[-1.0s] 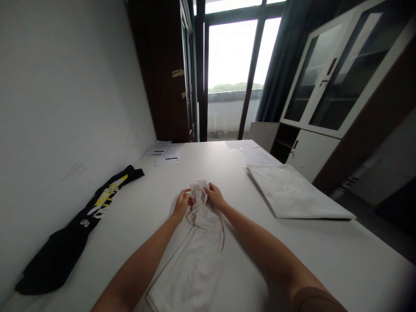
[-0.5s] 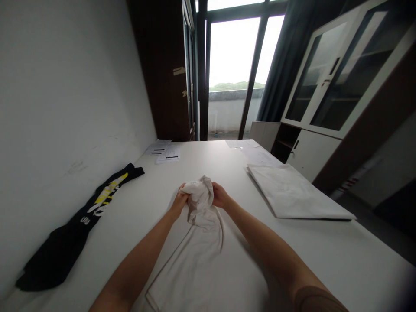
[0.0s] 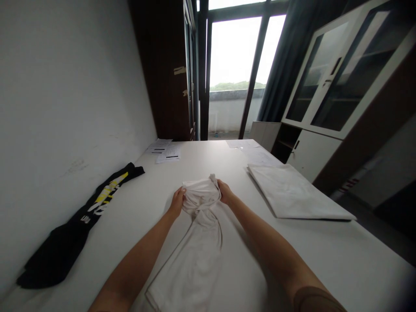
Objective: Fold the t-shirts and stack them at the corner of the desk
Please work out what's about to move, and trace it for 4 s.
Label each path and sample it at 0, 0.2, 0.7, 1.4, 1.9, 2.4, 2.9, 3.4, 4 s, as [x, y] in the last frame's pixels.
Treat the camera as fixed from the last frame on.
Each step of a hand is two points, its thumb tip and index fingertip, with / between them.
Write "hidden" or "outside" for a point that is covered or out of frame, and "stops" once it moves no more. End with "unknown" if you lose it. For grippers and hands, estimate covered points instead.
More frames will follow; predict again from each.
white t-shirt: [196, 240] [196, 240] [197, 241] [197, 240] [196, 231] [198, 223] [196, 222] [196, 223] [194, 208]
left hand: [187, 189]/[189, 188] [188, 189]/[189, 188] [191, 191]/[191, 193] [186, 188]/[185, 192] [174, 184]/[174, 190] [173, 188]/[171, 189] [174, 192]/[173, 193] [185, 200]/[181, 198] [159, 178]/[158, 180]

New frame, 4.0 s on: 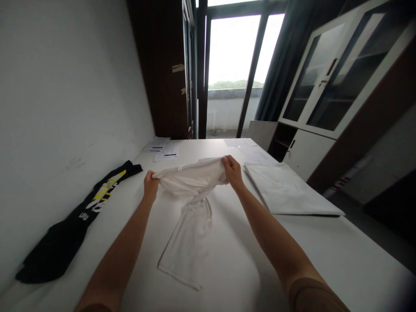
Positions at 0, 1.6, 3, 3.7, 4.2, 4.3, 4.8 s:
white t-shirt: [192, 204] [190, 218] [184, 231] [191, 228] [188, 226] [188, 225] [183, 225]
right hand: [225, 156]/[223, 162] [245, 115]/[242, 117] [210, 183]/[205, 181] [219, 174]/[220, 170] unknown

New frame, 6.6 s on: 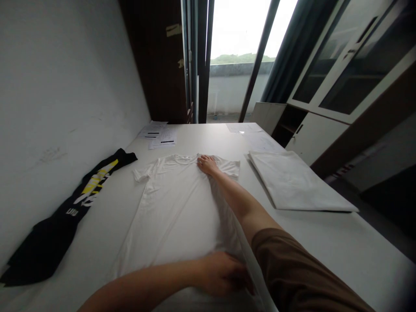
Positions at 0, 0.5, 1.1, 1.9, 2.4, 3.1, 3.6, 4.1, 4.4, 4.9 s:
white t-shirt: [182, 217] [186, 218] [188, 216] [184, 214] [184, 212] [187, 214] [186, 214] [185, 217] [177, 218] [168, 220]
left hand: [242, 287]/[251, 299] [185, 178]/[186, 175] [164, 166]/[159, 161] unknown
right hand: [199, 163]/[198, 159] [221, 168]/[220, 164] [218, 164]/[217, 160] [222, 169]/[221, 165] [226, 173]/[222, 169] [233, 171]/[231, 170] [237, 164]/[244, 162] unknown

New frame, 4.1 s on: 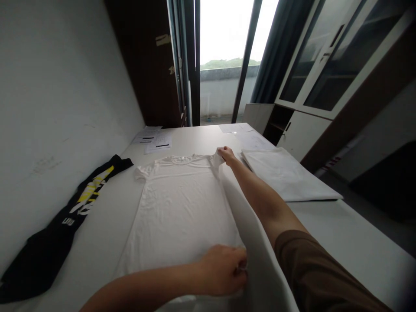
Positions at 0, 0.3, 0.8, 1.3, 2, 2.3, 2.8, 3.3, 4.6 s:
white t-shirt: [183, 217] [176, 219] [167, 221] [168, 217] [166, 216] [166, 213] [166, 214] [170, 211] [172, 209]
left hand: [243, 279]/[242, 273] [210, 278]/[206, 279] [174, 280]/[173, 288] [201, 286]/[203, 264] [203, 278]/[207, 280] [194, 279]/[203, 280] [206, 282]/[207, 276] [202, 282]/[209, 260] [182, 276]/[184, 278]

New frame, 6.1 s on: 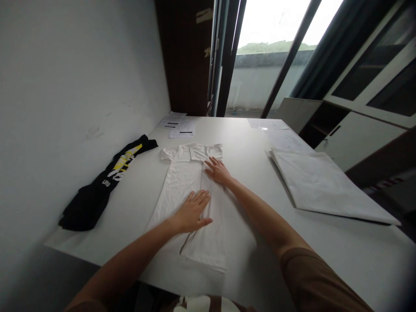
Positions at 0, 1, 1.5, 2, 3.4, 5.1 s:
white t-shirt: [190, 199] [188, 199] [190, 195] [202, 202] stops
left hand: [211, 222]/[212, 199] [152, 229]/[151, 231] [159, 232]/[162, 230] [197, 253]/[208, 243] [204, 150]/[202, 147] [208, 164]/[209, 155]
right hand: [207, 170]/[206, 162] [157, 152]/[163, 149] [174, 136]/[173, 137] [216, 144]/[217, 144] [219, 154]/[220, 146] [212, 148]/[207, 146]

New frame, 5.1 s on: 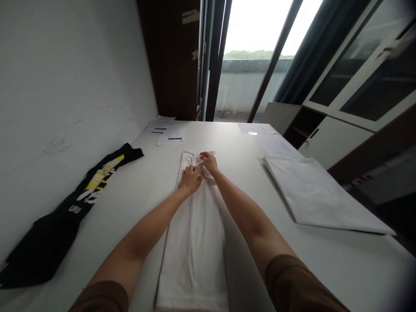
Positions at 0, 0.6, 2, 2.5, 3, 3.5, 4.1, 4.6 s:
white t-shirt: [196, 217] [195, 216] [199, 215] [196, 216] [194, 217] [195, 217] [197, 227] [203, 251]
left hand: [200, 177]/[201, 166] [197, 177]/[200, 169] outside/[237, 288] [161, 253]/[182, 242] [159, 284]/[176, 276] [169, 277]/[184, 271] [167, 300]/[166, 300] [180, 251]/[194, 260]
right hand: [203, 157]/[198, 155] [198, 170]/[197, 161] [198, 172]/[195, 165] [229, 233]/[218, 220] [222, 294]/[205, 274] [214, 289]/[194, 270] [220, 306]/outside [231, 269]/[221, 270]

